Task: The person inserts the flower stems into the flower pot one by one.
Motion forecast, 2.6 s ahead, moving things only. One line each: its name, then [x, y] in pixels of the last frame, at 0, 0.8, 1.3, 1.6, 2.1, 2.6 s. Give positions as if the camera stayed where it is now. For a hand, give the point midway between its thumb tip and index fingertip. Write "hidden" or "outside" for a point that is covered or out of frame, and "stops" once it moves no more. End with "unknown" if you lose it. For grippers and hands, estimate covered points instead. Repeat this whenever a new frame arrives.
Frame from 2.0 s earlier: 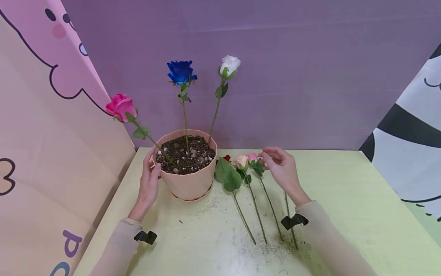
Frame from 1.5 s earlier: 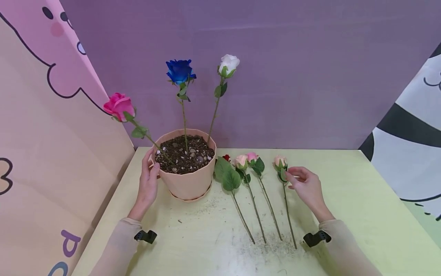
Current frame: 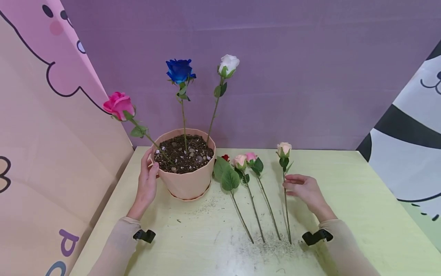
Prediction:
peach rose: [285, 187] [290, 162] [286, 142] [285, 131] [277, 116] [253, 91]
right hand: [289, 178] [294, 161] [287, 146] [282, 139] [271, 127] [243, 111]

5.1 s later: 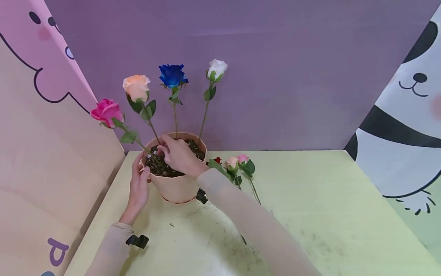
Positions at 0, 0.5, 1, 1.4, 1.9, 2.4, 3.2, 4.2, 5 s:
light pink rose: [255, 192] [255, 192] [255, 192] [255, 192] [255, 192] [255, 192] [255, 192] [255, 192] [257, 180]
right hand: [172, 147] [172, 146] [169, 143] [178, 143] [205, 143] [228, 148] [256, 166] [260, 186] [263, 177]

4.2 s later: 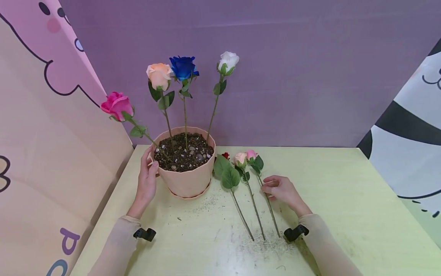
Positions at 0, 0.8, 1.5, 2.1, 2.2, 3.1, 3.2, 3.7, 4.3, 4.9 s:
light pink rose: [264, 189] [266, 178] [265, 149] [263, 121] [261, 117] [236, 83] [225, 87] [192, 110] [180, 111] [195, 104]
right hand: [268, 183] [272, 174] [270, 155] [261, 138] [260, 135] [229, 109] [221, 112] [198, 125] [188, 138] [202, 132]

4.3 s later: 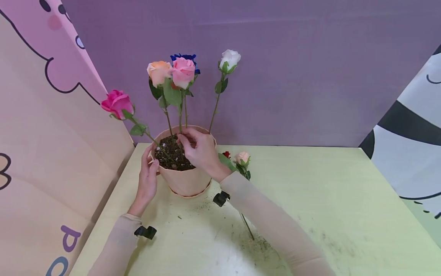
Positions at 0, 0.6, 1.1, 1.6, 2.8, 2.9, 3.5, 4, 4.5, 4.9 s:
light pink rose: [181, 110] [196, 102] [191, 109] stops
peach rose: [245, 165] [245, 165] [245, 165] [245, 165] [245, 165] [245, 165] [245, 165] [252, 191] [251, 191] [253, 181]
right hand: [188, 137] [203, 131] [201, 139] [204, 138] [245, 147] [246, 151] [259, 175] [258, 185] [258, 184] [260, 176]

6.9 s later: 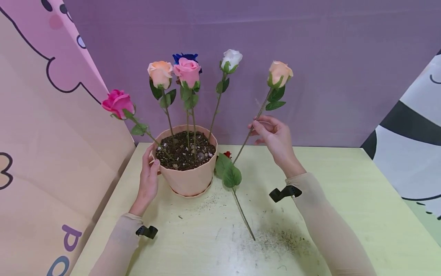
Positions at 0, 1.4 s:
peach rose: [260, 112] [206, 102]
right hand: [259, 122] [213, 129]

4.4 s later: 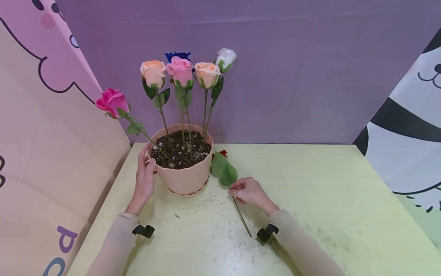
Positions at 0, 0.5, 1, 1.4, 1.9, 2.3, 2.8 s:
red flower with large leaves: [229, 186] [229, 185] [235, 183] [240, 168] [245, 141] [244, 116] [219, 88]
right hand: [238, 189] [237, 189] [241, 186] [246, 175] [250, 155] [244, 139] [219, 121]

